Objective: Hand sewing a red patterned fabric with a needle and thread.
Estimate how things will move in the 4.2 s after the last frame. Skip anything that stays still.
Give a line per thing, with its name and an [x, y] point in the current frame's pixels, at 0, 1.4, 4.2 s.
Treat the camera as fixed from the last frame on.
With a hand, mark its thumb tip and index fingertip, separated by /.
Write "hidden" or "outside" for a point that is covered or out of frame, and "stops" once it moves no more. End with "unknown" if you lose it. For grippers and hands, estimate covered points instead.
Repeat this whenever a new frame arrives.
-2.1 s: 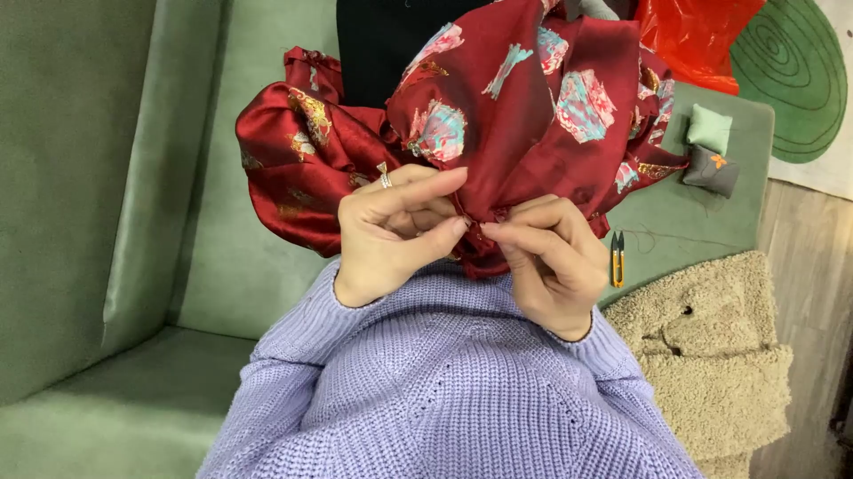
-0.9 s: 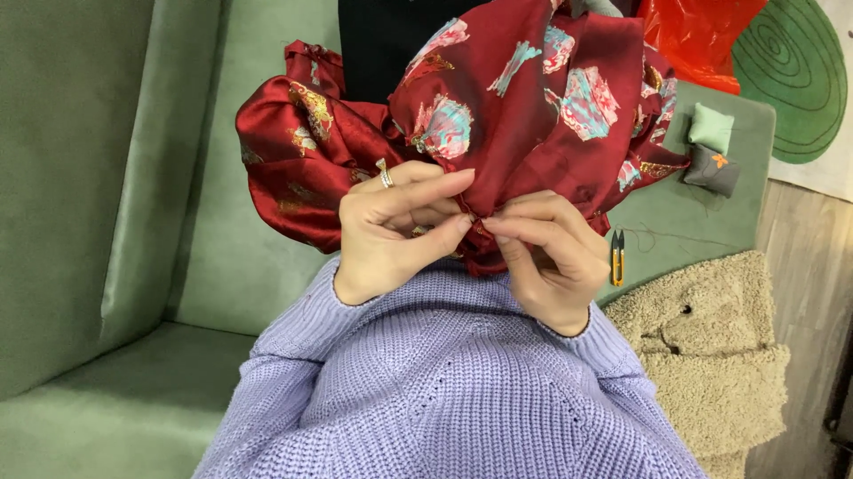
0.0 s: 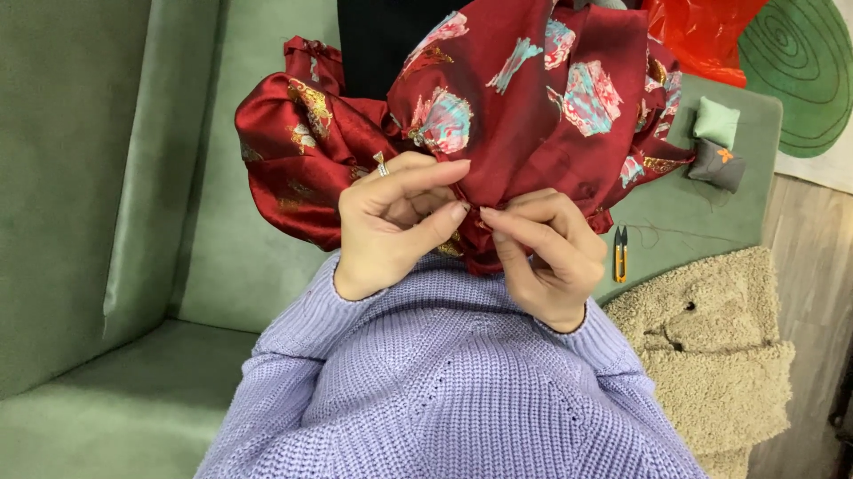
red patterned satin fabric: [473, 126] [471, 128] [459, 136]
left hand: [464, 208]/[461, 160] [463, 219]/[457, 172] [463, 190]/[464, 190]

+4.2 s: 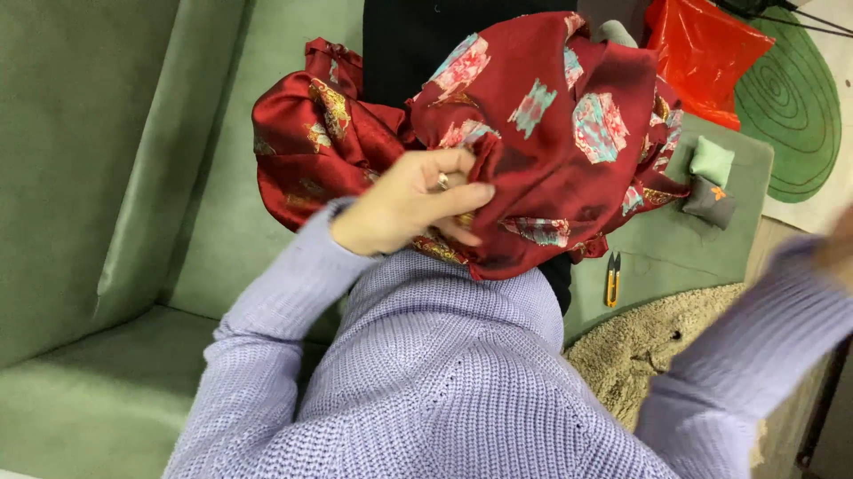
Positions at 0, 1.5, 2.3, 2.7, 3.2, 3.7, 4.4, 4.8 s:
red patterned satin fabric: [486, 144] [607, 119] [493, 121] stops
sewing needle with red thread: hidden hidden hidden [555, 221] [501, 205] stops
left hand: [486, 195]/[485, 196] outside [513, 178]/[518, 141] [478, 186]/[463, 139] [486, 199]/[484, 163] [488, 202]/[487, 165] stops

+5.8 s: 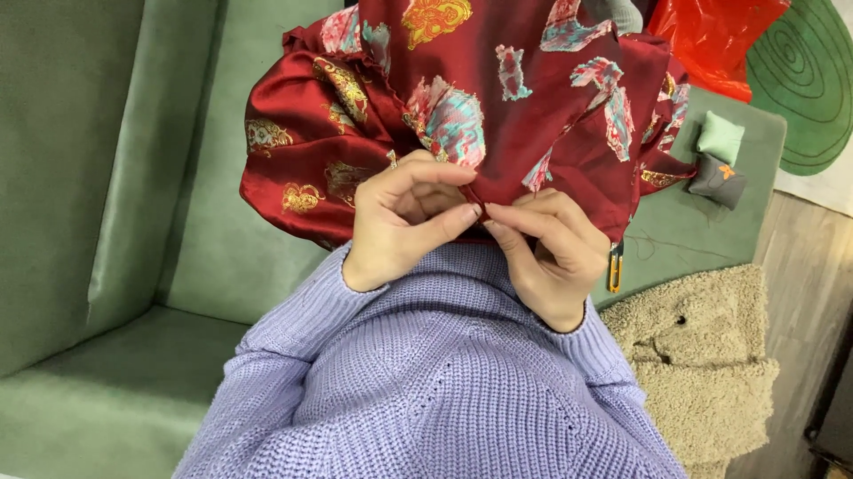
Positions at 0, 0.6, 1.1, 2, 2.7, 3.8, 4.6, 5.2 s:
sewing needle with red thread: [482, 214] [481, 212] [478, 213] [485, 208] [480, 205] [476, 209] [480, 215] [489, 197]
left hand: [470, 210]/[468, 166] [468, 207]/[464, 168] [468, 207]/[463, 163] [469, 207]/[463, 149] [462, 200]/[456, 163] [466, 206]/[460, 161] [472, 217]/[465, 172] [487, 216]/[479, 169]
right hand: [488, 211]/[492, 206] [496, 213]/[492, 208] [487, 218]/[489, 213] [496, 207]/[495, 202] [494, 208]/[491, 202] [490, 208]/[487, 208] [486, 205]/[488, 214] [492, 189]/[521, 230]

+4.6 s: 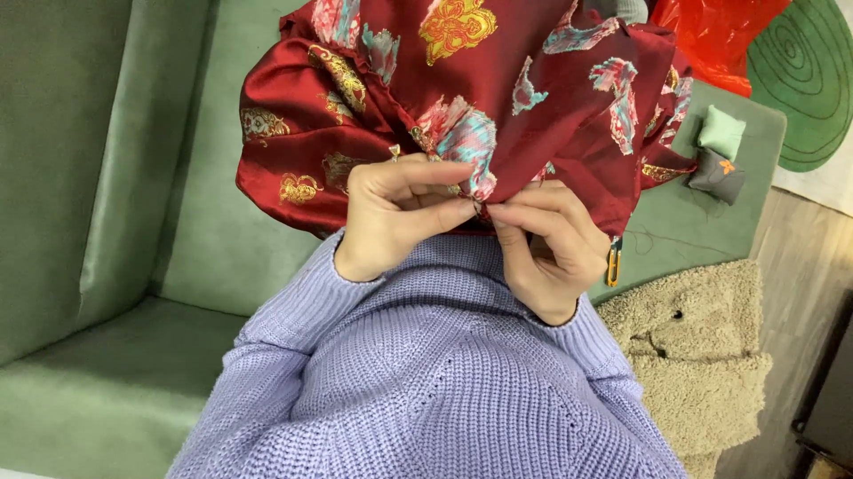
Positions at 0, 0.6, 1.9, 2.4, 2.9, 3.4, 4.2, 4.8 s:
red patterned satin fabric: [471, 110] [469, 111] [469, 125] [473, 123] [465, 122] [449, 118] [453, 113] [458, 114]
sewing needle with red thread: [484, 209] [492, 190] hidden hidden hidden [485, 192] [480, 213] [466, 218]
left hand: [475, 211]/[468, 165] [489, 210]/[483, 161] [480, 197]/[468, 109] [472, 199]/[465, 111] [480, 209]/[469, 101] [459, 201]/[440, 115] [453, 210]/[452, 158] [454, 214]/[444, 153]
right hand: [490, 198]/[492, 207] [496, 182]/[525, 225] unknown

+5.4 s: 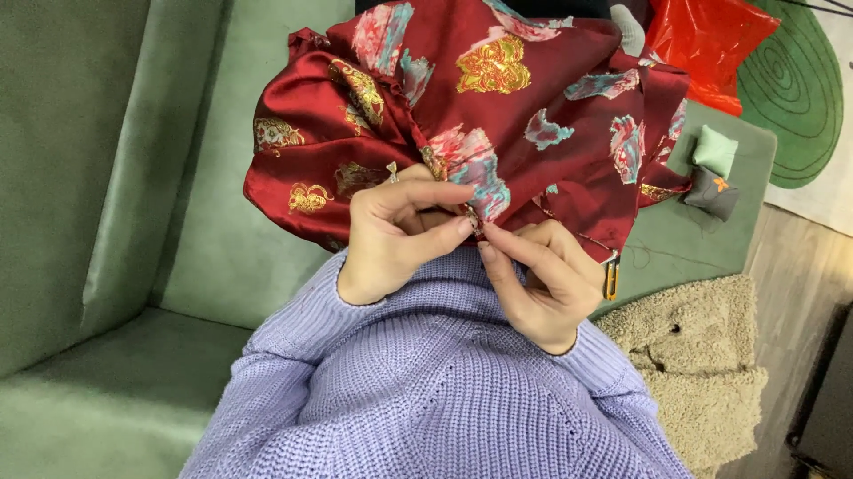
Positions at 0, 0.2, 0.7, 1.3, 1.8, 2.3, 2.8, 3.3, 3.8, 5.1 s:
left hand: [468, 226]/[466, 185] [468, 226]/[464, 193] [470, 231]/[469, 174] [468, 231]/[467, 176] [474, 238]/[473, 176] [470, 233]/[462, 150] [453, 254]/[514, 149] [454, 260]/[517, 179] [469, 262]/[477, 202] [482, 230]/[477, 173]
right hand: [484, 243]/[492, 234] [486, 244]/[495, 235] [492, 234]/[491, 229] [482, 237]/[487, 233] [489, 231]/[493, 235] [495, 239]/[509, 218] [473, 189]/[474, 180] [486, 200]/[477, 157] [529, 213]/[502, 193] [497, 226]/[505, 219]

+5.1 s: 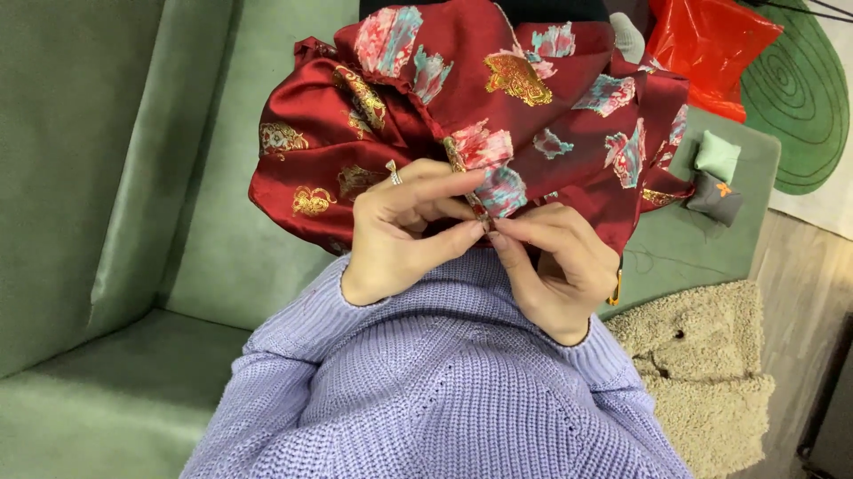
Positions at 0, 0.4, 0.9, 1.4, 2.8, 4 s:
sewing needle with red thread: [489, 226] [482, 228] [486, 228] [485, 232] [481, 242] [485, 208]
left hand: [481, 231]/[476, 176] [467, 217]/[465, 179] [470, 225]/[468, 189] [471, 229]/[468, 184] [469, 238]/[468, 209] [484, 212]/[483, 168]
right hand: [496, 227]/[503, 221] [491, 230]/[492, 227] [500, 223]/[495, 228] [498, 232]/[493, 234] [487, 241]/[492, 244] [490, 199]/[513, 218]

